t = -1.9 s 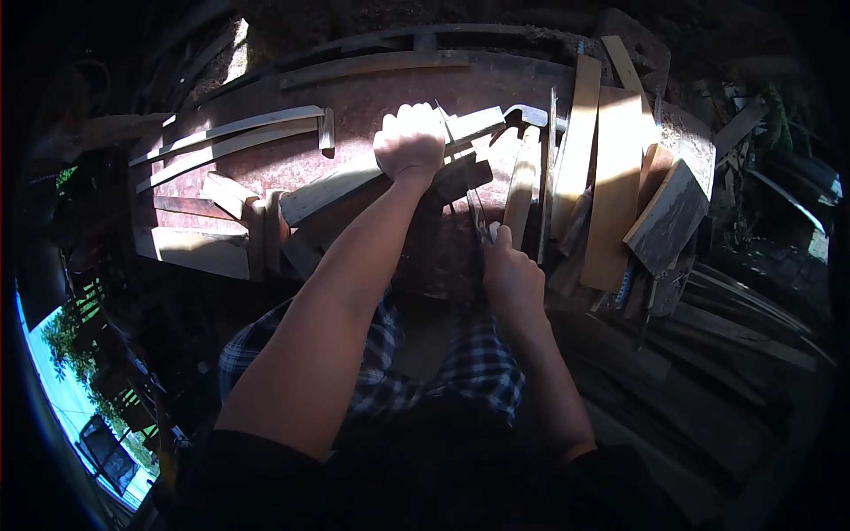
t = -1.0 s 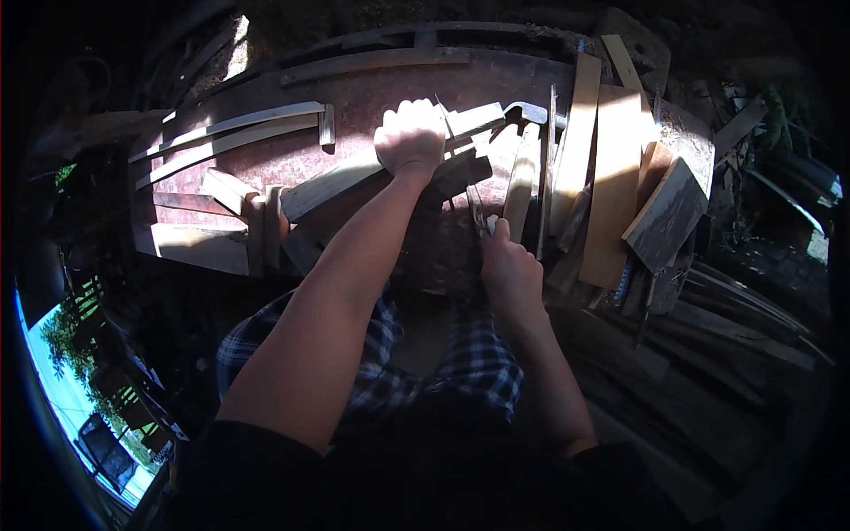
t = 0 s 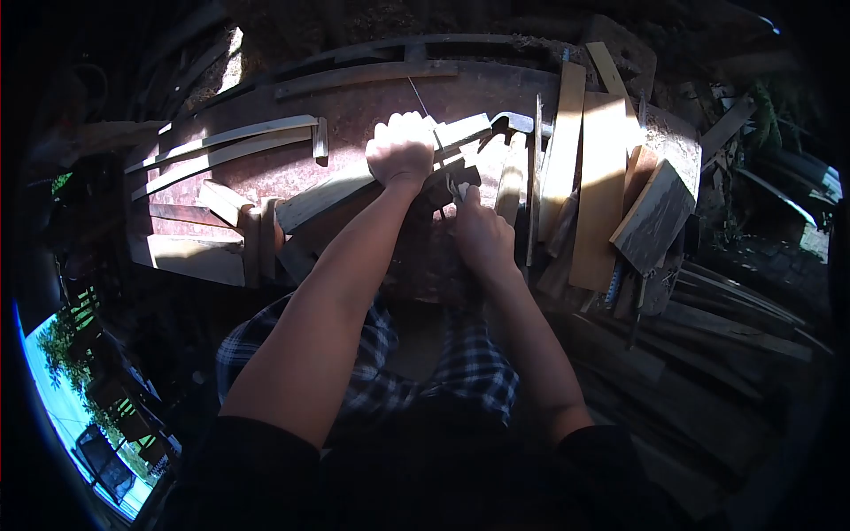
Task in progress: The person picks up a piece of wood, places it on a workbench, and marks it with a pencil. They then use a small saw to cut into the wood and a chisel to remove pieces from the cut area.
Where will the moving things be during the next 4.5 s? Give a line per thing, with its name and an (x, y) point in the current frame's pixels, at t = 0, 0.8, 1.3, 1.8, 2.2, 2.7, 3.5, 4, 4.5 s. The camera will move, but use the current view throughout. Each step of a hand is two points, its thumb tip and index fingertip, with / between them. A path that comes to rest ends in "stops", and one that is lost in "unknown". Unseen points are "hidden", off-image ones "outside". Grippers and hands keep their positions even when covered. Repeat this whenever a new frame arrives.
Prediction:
small hand saw: (446, 162) (441, 153) (441, 152) (444, 158) (444, 169) (448, 173) (462, 213) (457, 193) (449, 179)
right hand: (467, 213)/(475, 210) (455, 191)/(465, 188) (454, 190)/(464, 189) (454, 198)/(467, 200) (454, 211)/(469, 211) (460, 216)/(475, 218) (478, 266)/(487, 264) (471, 242)/(482, 241) (468, 230)/(477, 230)

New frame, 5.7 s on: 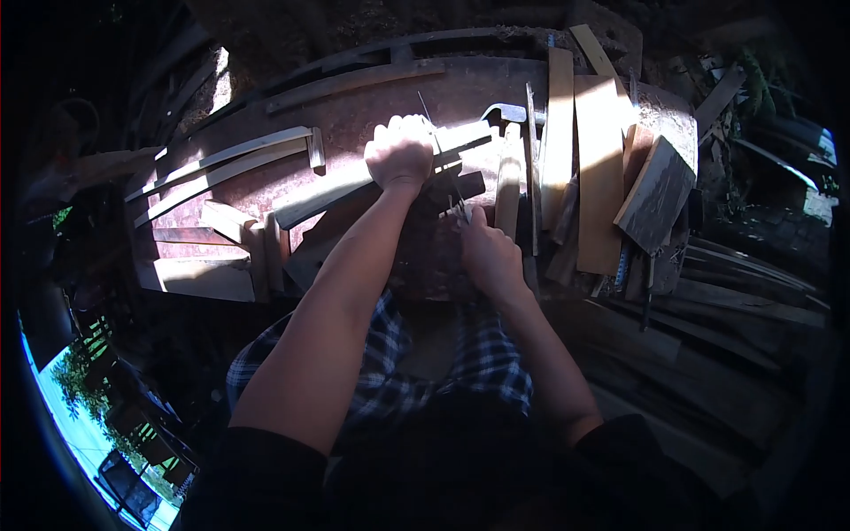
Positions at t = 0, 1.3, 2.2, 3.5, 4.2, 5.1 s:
small hand saw: (452, 182) (441, 149) (428, 163) (427, 153) (451, 184) (453, 188)
long pale wooden beam: (367, 174) (367, 175) (363, 191) stops
left hand: (417, 128)/(408, 131) (410, 122)/(403, 123) (398, 149)/(390, 148) (397, 146)/(388, 141) (395, 146)/(386, 145) (400, 141)/(393, 141)
right hand: (462, 223)/(475, 222) (457, 185)/(469, 187) (456, 201)/(458, 201) (455, 190)/(460, 185) (473, 228)/(482, 221) (470, 228)/(481, 231)

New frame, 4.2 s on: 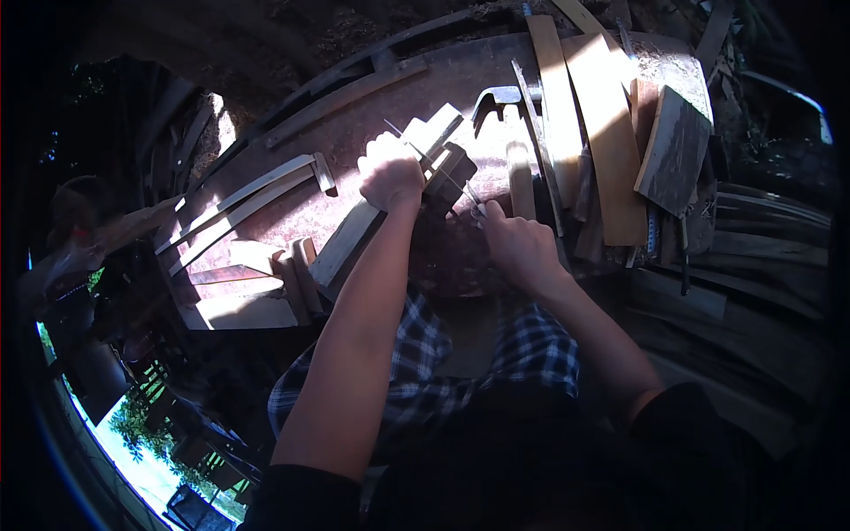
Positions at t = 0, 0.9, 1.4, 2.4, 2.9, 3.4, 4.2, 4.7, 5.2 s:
small hand saw: (456, 185) (457, 189) (461, 194) (429, 161) (429, 161) (429, 162) (428, 160) (429, 164) (431, 167)
right hand: (486, 225)/(494, 215) (482, 226)/(495, 226) (490, 236)/(503, 234) (452, 189)/(464, 187) (444, 185)/(457, 183) (451, 192)/(466, 190) (445, 185)/(459, 183) (450, 193)/(464, 190) (451, 194)/(466, 191)

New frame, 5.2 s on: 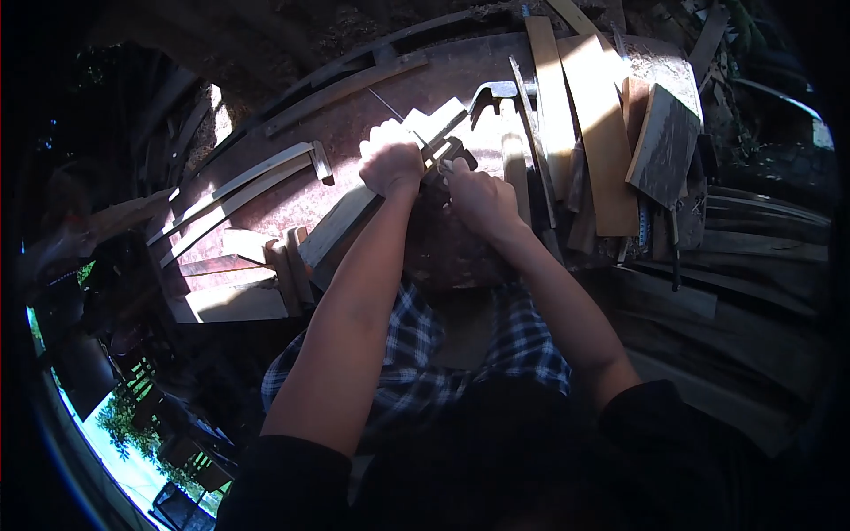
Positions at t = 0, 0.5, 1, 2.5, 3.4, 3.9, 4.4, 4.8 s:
small hand saw: (429, 153) (437, 158) (440, 159) (457, 181) (456, 179) (448, 171) (438, 160) (452, 175)
right hand: (449, 179)/(463, 177) (464, 191)/(473, 190) (468, 193)/(476, 192) (483, 220)/(489, 218) (485, 221)/(491, 220) (478, 211)/(487, 211) (464, 193)/(471, 193) (479, 212)/(485, 213)

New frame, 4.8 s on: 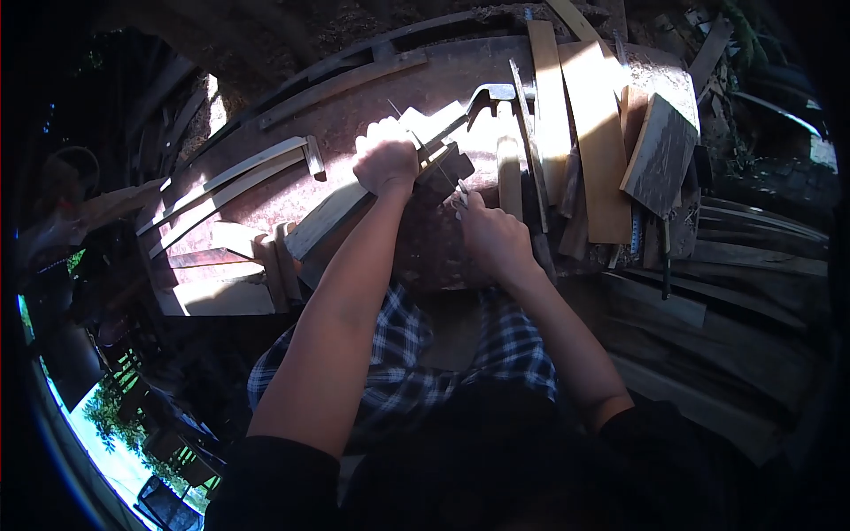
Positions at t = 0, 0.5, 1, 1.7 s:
small hand saw: (446, 175) (439, 168) (429, 158) (446, 174)
right hand: (471, 214)/(478, 215) (464, 201)/(469, 202) (456, 190)/(460, 189) (469, 212)/(475, 214)

